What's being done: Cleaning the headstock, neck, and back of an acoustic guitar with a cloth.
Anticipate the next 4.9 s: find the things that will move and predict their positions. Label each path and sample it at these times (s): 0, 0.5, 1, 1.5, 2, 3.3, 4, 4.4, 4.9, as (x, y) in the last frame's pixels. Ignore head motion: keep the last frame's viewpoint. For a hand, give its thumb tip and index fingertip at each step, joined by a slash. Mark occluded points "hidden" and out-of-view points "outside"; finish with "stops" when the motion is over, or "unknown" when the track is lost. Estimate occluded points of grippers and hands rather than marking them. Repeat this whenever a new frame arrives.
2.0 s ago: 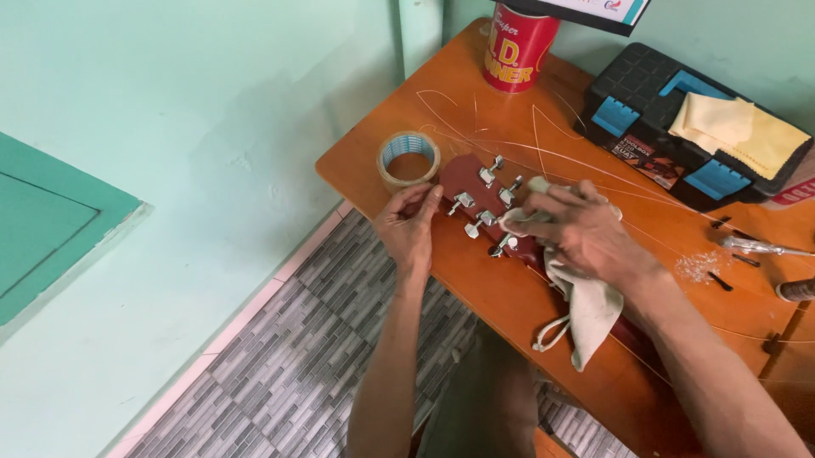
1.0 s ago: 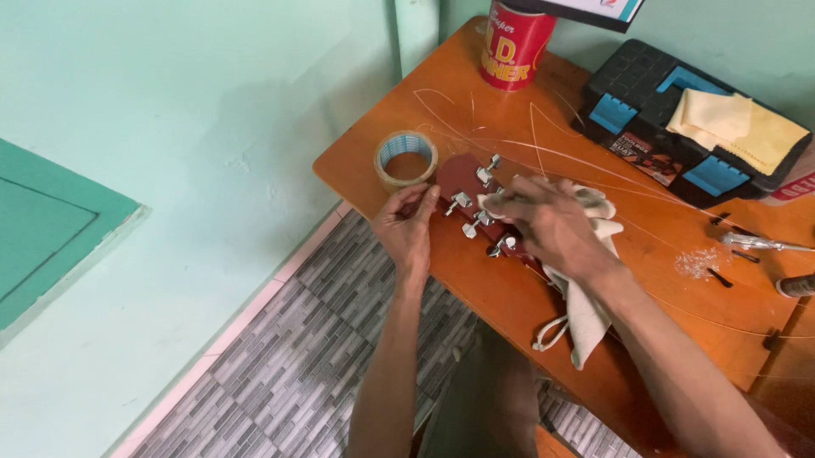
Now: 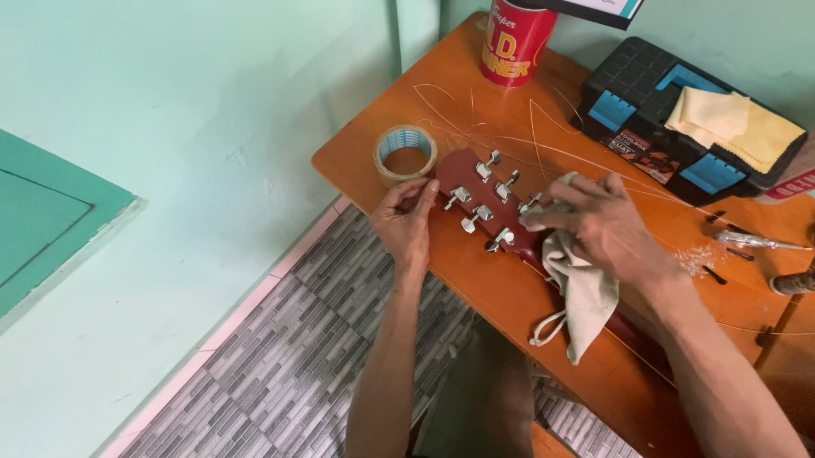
right hand: (543, 228)/(525, 234) (530, 230)/(514, 235) (574, 262)/(557, 246) (511, 244)/(512, 241) (524, 221)/(510, 211) (515, 204)/(497, 214) (539, 257)/(531, 253) (488, 186)/(475, 176) (531, 245)/(517, 245)

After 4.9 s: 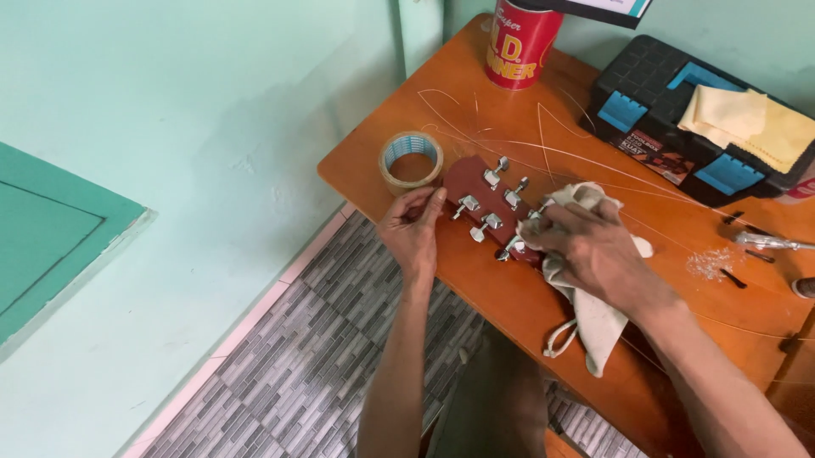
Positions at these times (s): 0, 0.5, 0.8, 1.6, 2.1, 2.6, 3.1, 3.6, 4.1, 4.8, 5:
off-white cleaning cloth: (590, 282) (590, 282) (596, 280) (605, 262) (593, 292) (582, 277) (602, 295) (576, 271) (608, 293) (613, 261) (634, 279)
right hand: (543, 251)/(528, 252) (512, 203)/(501, 200) (540, 246)/(525, 248) (540, 249)/(523, 253) (552, 253)/(526, 240) (519, 212)/(497, 218) (555, 248)/(553, 257) (509, 203)/(492, 217) (587, 273)/(572, 285) (557, 277)/(546, 251) (599, 307)/(572, 283)

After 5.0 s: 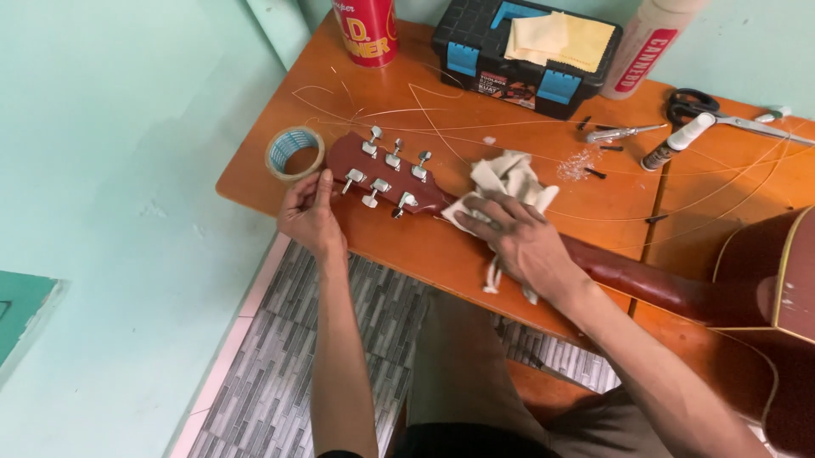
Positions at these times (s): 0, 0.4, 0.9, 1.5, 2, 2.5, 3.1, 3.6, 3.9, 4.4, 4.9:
off-white cleaning cloth: (507, 197) (521, 208) (635, 243) (546, 239) (525, 242) (643, 285) (523, 224) (680, 273) (667, 285) (556, 240) (601, 245)
right hand: (486, 230)/(462, 218) (494, 208)/(469, 194) (744, 203)/(716, 197) (474, 229)/(461, 211) (458, 237)/(449, 203) (585, 277)/(568, 246) (488, 201)/(484, 168) (692, 288)/(717, 242) (608, 286)/(624, 261) (499, 226)/(495, 205) (561, 218)/(548, 189)

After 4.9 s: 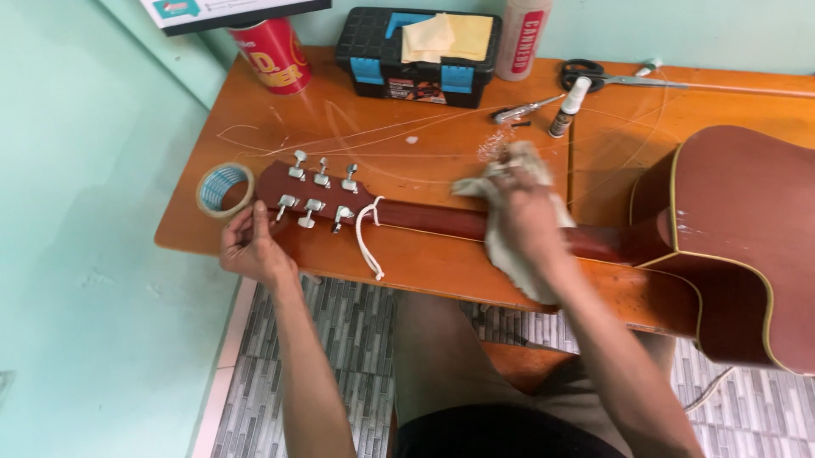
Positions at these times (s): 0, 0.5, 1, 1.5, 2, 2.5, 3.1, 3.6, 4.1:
off-white cleaning cloth: (522, 216) (569, 183) (566, 239) (450, 214) (568, 247) (485, 231) (571, 249) (569, 247) (506, 237)
left hand: (261, 198)/(250, 207) (259, 200)/(251, 208) (260, 199)/(250, 207) (376, 206)/(375, 200) stops
right hand: (481, 199)/(465, 175) (604, 154)/(599, 142) (517, 257)/(517, 220) (407, 226)/(395, 209) (561, 274)/(538, 244) (446, 249)/(435, 229) (558, 274)/(534, 247) (529, 263)/(521, 238) (484, 263)/(473, 241)

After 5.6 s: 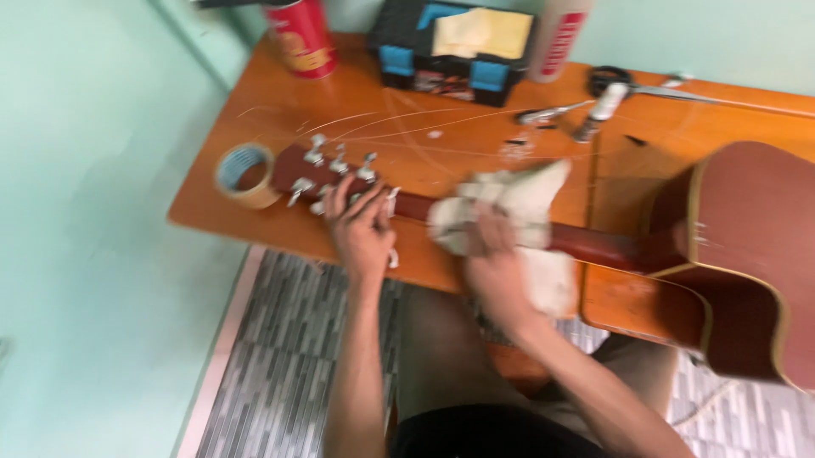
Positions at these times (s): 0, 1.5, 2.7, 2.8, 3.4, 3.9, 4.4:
off-white cleaning cloth: (512, 232) outside (812, 259) outside (814, 240) (809, 254) outside
left hand: (383, 204)/(388, 194) (387, 200)/(389, 193) (387, 198)/(389, 192) (388, 197)/(389, 192) (403, 196)/(395, 192) (620, 277)/(622, 231) (621, 275)/(618, 232)
right hand: (478, 251)/(466, 225) (800, 247)/(810, 177) outside outside (757, 238)/(729, 185) (750, 262)/(718, 212) (785, 240)/(770, 188)

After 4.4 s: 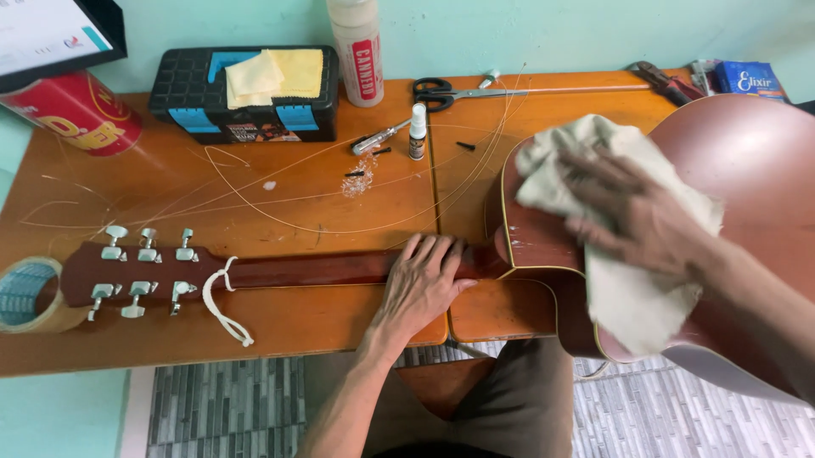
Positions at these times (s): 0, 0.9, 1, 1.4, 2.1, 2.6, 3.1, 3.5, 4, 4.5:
off-white cleaning cloth: (621, 229) (550, 215) (549, 214) (552, 207) (591, 181) (564, 231) (644, 203) (561, 226) (606, 228) (660, 218)
left hand: (476, 282)/(459, 243) (476, 279)/(458, 245) (475, 278)/(458, 249) (475, 278)/(458, 243) (478, 278)/(458, 243) (465, 263)/(456, 252) (477, 278)/(458, 243) stops
right hand: (575, 228)/(556, 180) (520, 251)/(500, 261) (525, 238)/(496, 246) (518, 202)/(496, 201) (554, 130)/(553, 129) (558, 287)/(527, 281) (605, 198)/(576, 162) (526, 253)/(486, 226) (609, 179)/(598, 144) (656, 238)/(622, 196)

